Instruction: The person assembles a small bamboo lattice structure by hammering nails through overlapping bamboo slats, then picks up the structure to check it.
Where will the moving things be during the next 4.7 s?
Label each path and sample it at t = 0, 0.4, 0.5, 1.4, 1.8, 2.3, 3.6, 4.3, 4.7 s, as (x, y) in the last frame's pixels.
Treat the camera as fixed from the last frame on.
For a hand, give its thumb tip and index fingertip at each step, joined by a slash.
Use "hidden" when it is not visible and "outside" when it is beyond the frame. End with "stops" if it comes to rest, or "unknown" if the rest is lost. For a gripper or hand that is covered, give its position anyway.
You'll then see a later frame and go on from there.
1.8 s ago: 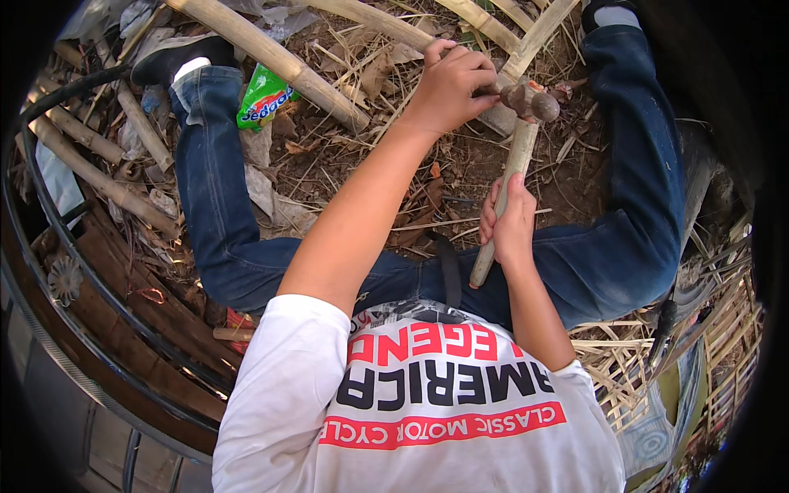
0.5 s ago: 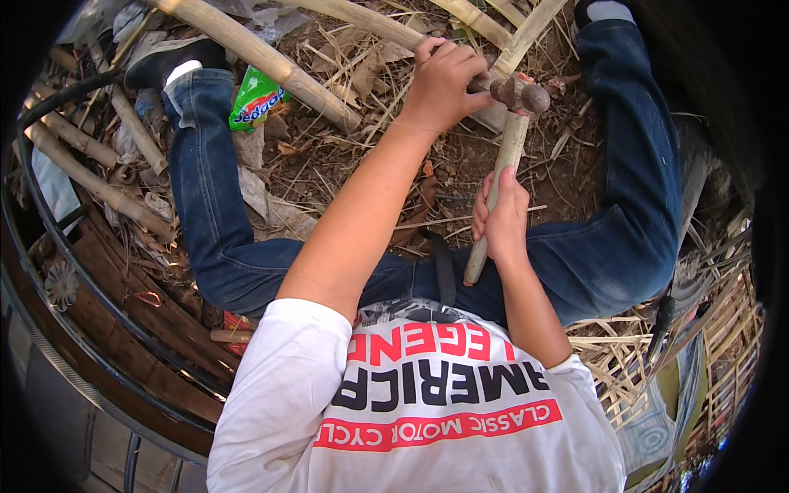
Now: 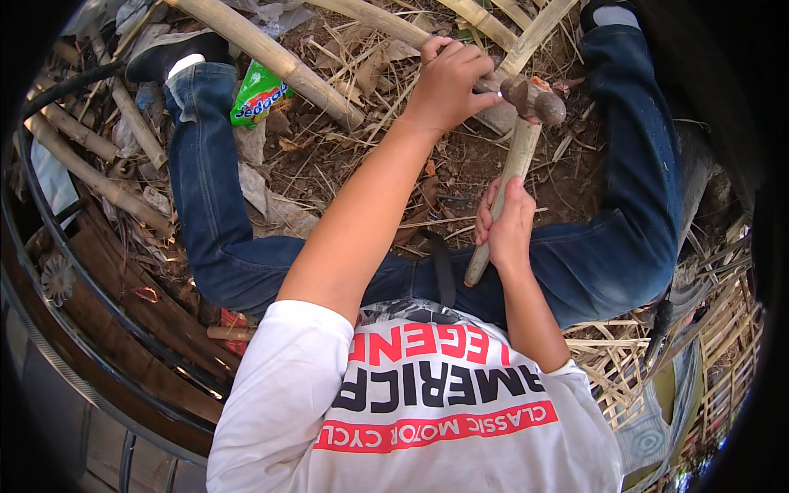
ball-peen hammer with wooden handle: (521, 152) (531, 156) (516, 149) (514, 149) (513, 149) (538, 160) (530, 154) (525, 153) (532, 155)

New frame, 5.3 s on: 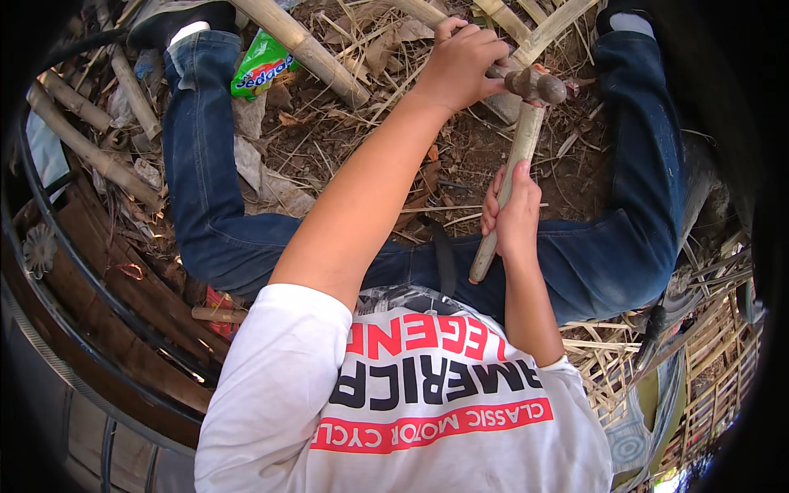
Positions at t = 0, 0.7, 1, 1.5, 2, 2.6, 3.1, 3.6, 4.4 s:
ball-peen hammer with wooden handle: (525, 139) (549, 148) (552, 147) (533, 143) (560, 144) (548, 144) (535, 137) (550, 145) (530, 138)
left hand: (510, 88)/(501, 66) (516, 90)/(503, 65) (515, 88)/(506, 63) (513, 91)/(499, 67) (503, 109)/(505, 64) (461, 72)/(500, 48) (494, 58)/(503, 51) stops
right hand: (525, 157)/(497, 184) (543, 164)/(506, 190) (547, 170)/(508, 192) (533, 162)/(501, 188) (551, 168)/(515, 189) (503, 153)/(509, 174) (497, 159)/(497, 174) (506, 165)/(506, 179) (493, 167)/(496, 179)

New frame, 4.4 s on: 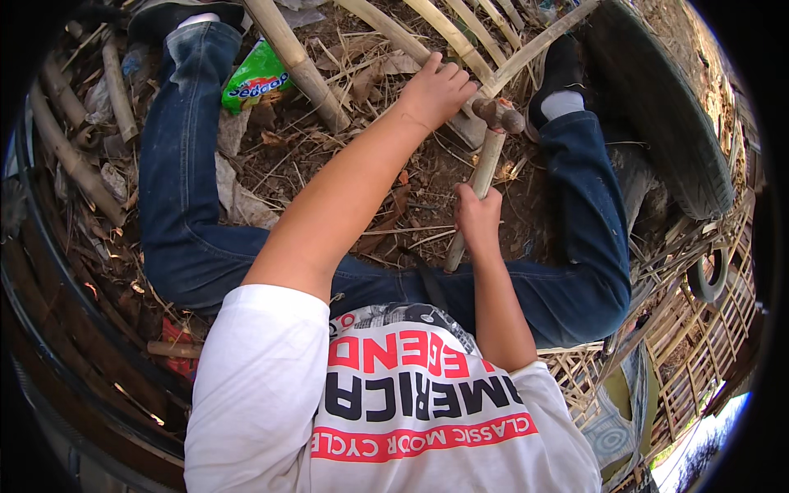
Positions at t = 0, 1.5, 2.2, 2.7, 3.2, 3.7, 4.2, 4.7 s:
ball-peen hammer with wooden handle: (488, 159) (494, 161) (478, 162) (479, 157) (469, 160) (476, 163) (491, 163) (496, 170)
left hand: (456, 91)/(466, 86) (428, 92)/(457, 84) (434, 89)/(456, 83) (438, 88)/(456, 81) (433, 87)/(453, 80) (434, 88)/(451, 83) (428, 89)/(454, 82) (442, 89)/(453, 85)

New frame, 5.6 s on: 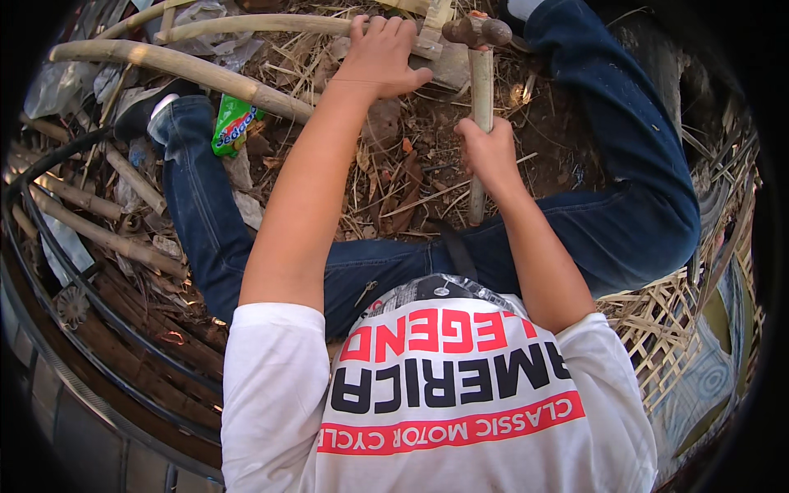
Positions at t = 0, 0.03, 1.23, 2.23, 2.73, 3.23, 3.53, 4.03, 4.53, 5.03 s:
left hand: (419, 66)/(411, 33) (424, 66)/(411, 33) (435, 52)/(417, 35) (431, 47)/(419, 31) (439, 48)/(420, 30) (434, 48)/(419, 32) (438, 46)/(419, 31) (432, 48)/(418, 32) (429, 41)/(418, 30) (440, 43)/(421, 30)
right hand: (460, 125)/(463, 138) (459, 126)/(461, 137) (459, 136)/(464, 149) (459, 134)/(469, 149) (467, 130)/(474, 145) (463, 135)/(474, 149) (467, 133)/(476, 148) stops

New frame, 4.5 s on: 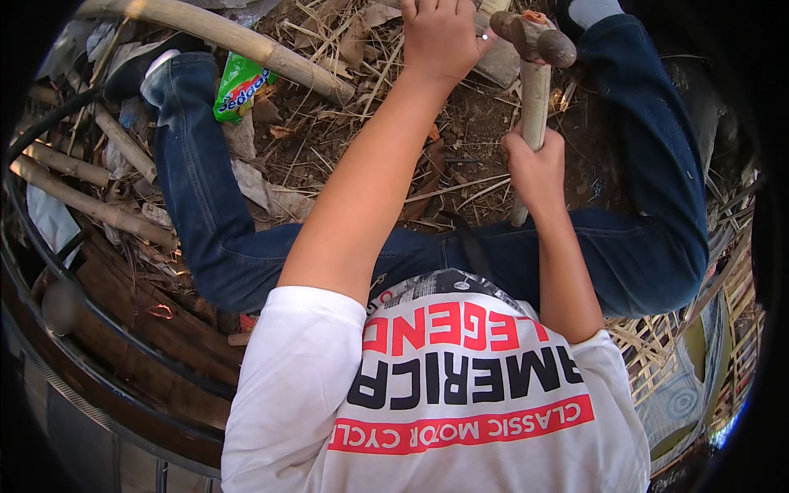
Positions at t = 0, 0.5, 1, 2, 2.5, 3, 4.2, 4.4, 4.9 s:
ball-peen hammer with wooden handle: (534, 97) (530, 95) (527, 94) (510, 98) (505, 91) (533, 98) (541, 95) (516, 97) (512, 100)
left hand: (479, 26)/(470, 11) (490, 30)/(472, 12) (492, 72)/(461, 15) (463, 76)/(455, 12) (461, 75)/(453, 12) (462, 76)/(454, 11) (468, 76)/(458, 3) stops
right hand: (508, 133)/(510, 148) (511, 131)/(514, 147) (505, 128)/(510, 145) (496, 128)/(500, 143) (494, 127)/(499, 143) (501, 125)/(502, 139) (500, 126)/(501, 140) (497, 125)/(499, 139) (492, 132)/(496, 145)

